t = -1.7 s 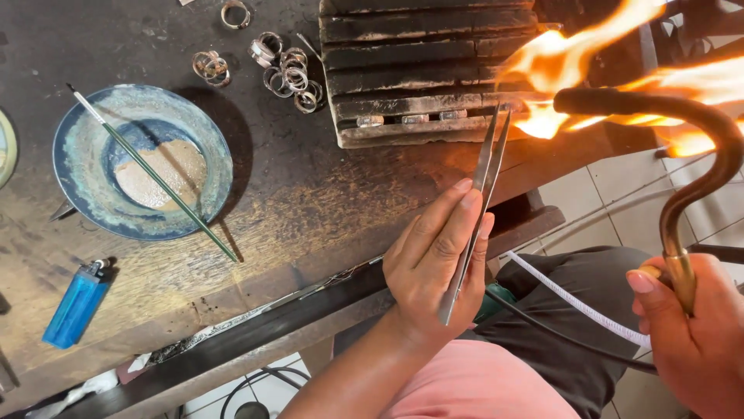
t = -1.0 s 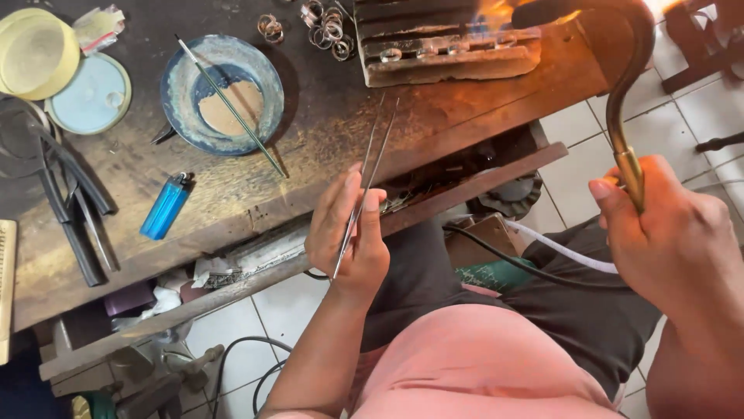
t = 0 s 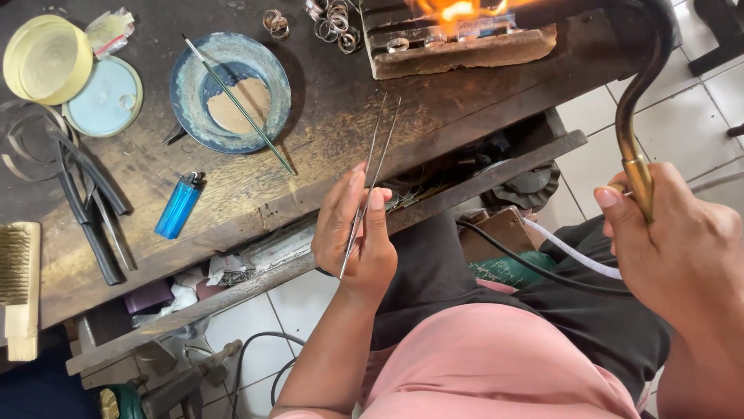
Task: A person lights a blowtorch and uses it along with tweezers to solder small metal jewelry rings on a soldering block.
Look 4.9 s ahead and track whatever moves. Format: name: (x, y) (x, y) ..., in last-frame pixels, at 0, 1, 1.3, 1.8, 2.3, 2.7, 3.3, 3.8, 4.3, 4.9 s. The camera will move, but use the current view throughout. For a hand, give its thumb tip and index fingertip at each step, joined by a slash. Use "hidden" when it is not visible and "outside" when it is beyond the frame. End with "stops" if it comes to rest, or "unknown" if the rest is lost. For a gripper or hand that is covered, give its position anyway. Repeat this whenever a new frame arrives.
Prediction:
long metal tweezers: (369, 184) (372, 181) (373, 182) (373, 178) (372, 178) (373, 175) stops
left hand: (375, 195)/(365, 181) (376, 190)/(369, 176) (377, 191)/(368, 176) (378, 189)/(368, 174) (376, 189)/(366, 174) (378, 185)/(368, 171) stops
right hand: (613, 191)/(620, 200) (619, 191)/(625, 197) (620, 191)/(624, 200) (620, 187)/(633, 192) (619, 179)/(639, 187) (623, 181)/(638, 199) (630, 181)/(645, 181) (632, 178)/(649, 192) (626, 176)/(653, 190) (626, 181)/(647, 189)

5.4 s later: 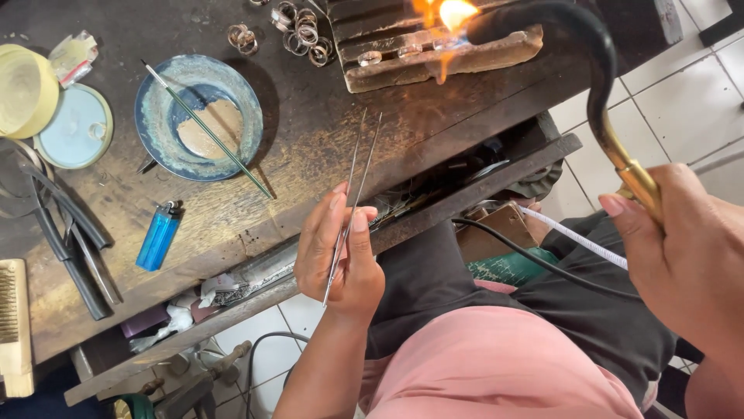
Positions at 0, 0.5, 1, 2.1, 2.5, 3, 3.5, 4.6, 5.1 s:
curved brass blowtorch: (599, 107) (619, 96) (637, 109) (635, 109) (624, 105) (618, 116) (636, 108) (681, 101) (654, 104)
long metal tweezers: (351, 206) (351, 207) (352, 205) (360, 188) (385, 153) (376, 153) (354, 166) (357, 159) (401, 143)
left hand: (355, 216)/(344, 204) (354, 216)/(344, 203) (355, 215)/(345, 203) (368, 192)/(356, 177) (393, 157)/(382, 137) (386, 155)/(373, 137) (366, 164)/(352, 147) (367, 164)/(354, 147) (412, 147)/(398, 128)
right hand: (615, 198)/(638, 201) (621, 188)/(646, 195) (629, 197)/(641, 207) (625, 196)/(643, 211) (622, 197)/(639, 203) (625, 201)/(643, 208) (668, 199)/(685, 174) (669, 196)/(677, 198) (645, 193)/(658, 205)

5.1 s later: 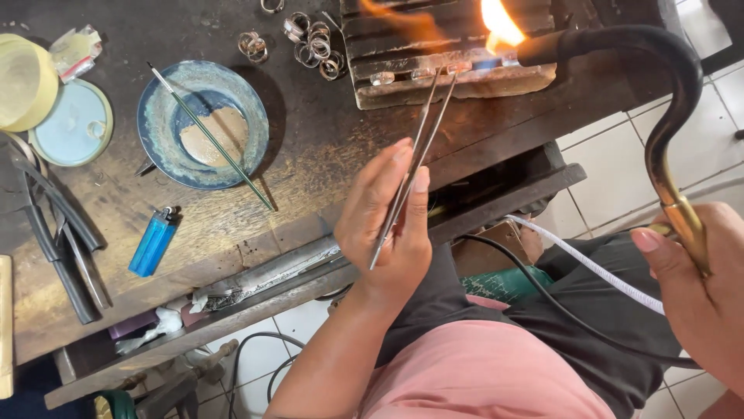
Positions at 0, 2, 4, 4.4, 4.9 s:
curved brass blowtorch: (658, 144) (644, 142) hidden (699, 133) (705, 150)
long metal tweezers: (409, 171) (369, 214) stops
left hand: (419, 175)/(407, 157) (378, 218)/(368, 204) (374, 231)/(365, 223) stops
right hand: (644, 231)/(655, 243) (688, 223)/(717, 230) unknown

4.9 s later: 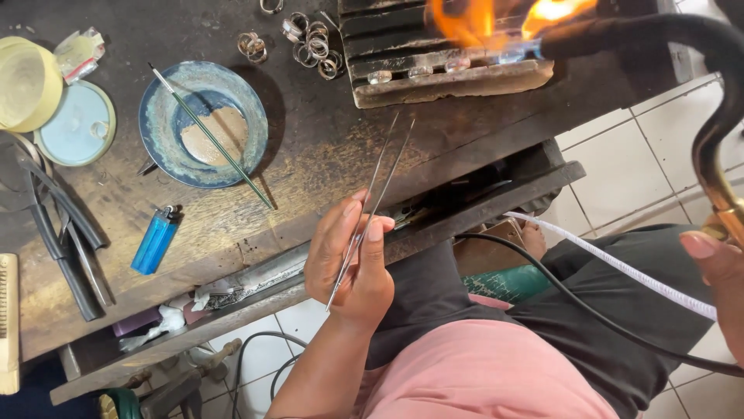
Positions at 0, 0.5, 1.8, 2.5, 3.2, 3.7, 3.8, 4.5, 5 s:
curved brass blowtorch: (708, 142) (632, 148) hidden (608, 142) (717, 138) (638, 122) (660, 118) (711, 136) (602, 136)
right hand: (690, 237)/(701, 247) (660, 232)/(680, 213) unknown

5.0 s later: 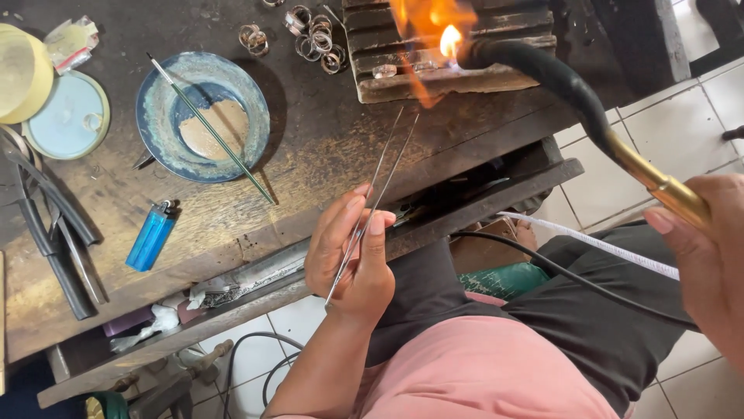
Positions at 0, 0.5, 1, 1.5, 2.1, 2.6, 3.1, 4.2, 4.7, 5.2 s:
curved brass blowtorch: (602, 133) (678, 136) (687, 137) (684, 136) (707, 135) (681, 132) (666, 126) (664, 129) (653, 137) (642, 145)
left hand: (375, 217)/(365, 206) (376, 216)/(367, 205) (379, 216)/(370, 205) (378, 217)/(367, 204) (378, 217)/(366, 207) (376, 220)/(364, 209) (375, 222)/(360, 210) (366, 221)/(352, 208) (369, 227)/(354, 208) (363, 225)/(349, 213)
right hand: (656, 211)/(684, 194) (680, 221)/(690, 218) (684, 224)/(689, 223) (681, 221)/(676, 236) (699, 225)/(708, 238) (693, 219)/(717, 208) (697, 212)/(714, 195) (705, 226)/(708, 209) unknown

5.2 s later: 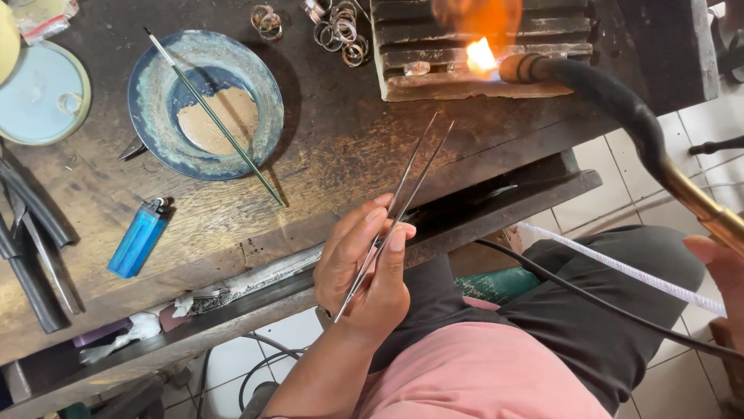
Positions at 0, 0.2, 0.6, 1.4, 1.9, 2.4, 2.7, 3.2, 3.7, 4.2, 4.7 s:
curved brass blowtorch: (651, 156) (643, 156) (621, 150) (602, 162) (703, 154) (674, 148) (649, 135) (705, 107) (658, 146) (697, 4) (720, 161)
long metal tweezers: (391, 218) (390, 217) (389, 217) (387, 219) (395, 213) (387, 220) (393, 211) (410, 191) (476, 153) (486, 148) (492, 146)
left hand: (393, 231)/(382, 218) (394, 231)/(382, 218) (394, 230)/(380, 218) (392, 233)/(381, 219) (397, 229)/(389, 215) (401, 217)/(383, 202) (407, 213)/(388, 195) (421, 207)/(401, 188) (477, 164)/(476, 144) (488, 159)/(490, 137) (494, 157)/(495, 134)
right hand: (737, 257)/(715, 223) (739, 248)/(723, 212) (690, 239)/(711, 224) (677, 240)/(695, 251) (691, 235)/(705, 243) (668, 219)/(667, 224) (653, 205)/(657, 217) (683, 193)/(669, 198) (656, 211)/(654, 212) (694, 198)/(677, 216) (678, 204)/(670, 207)

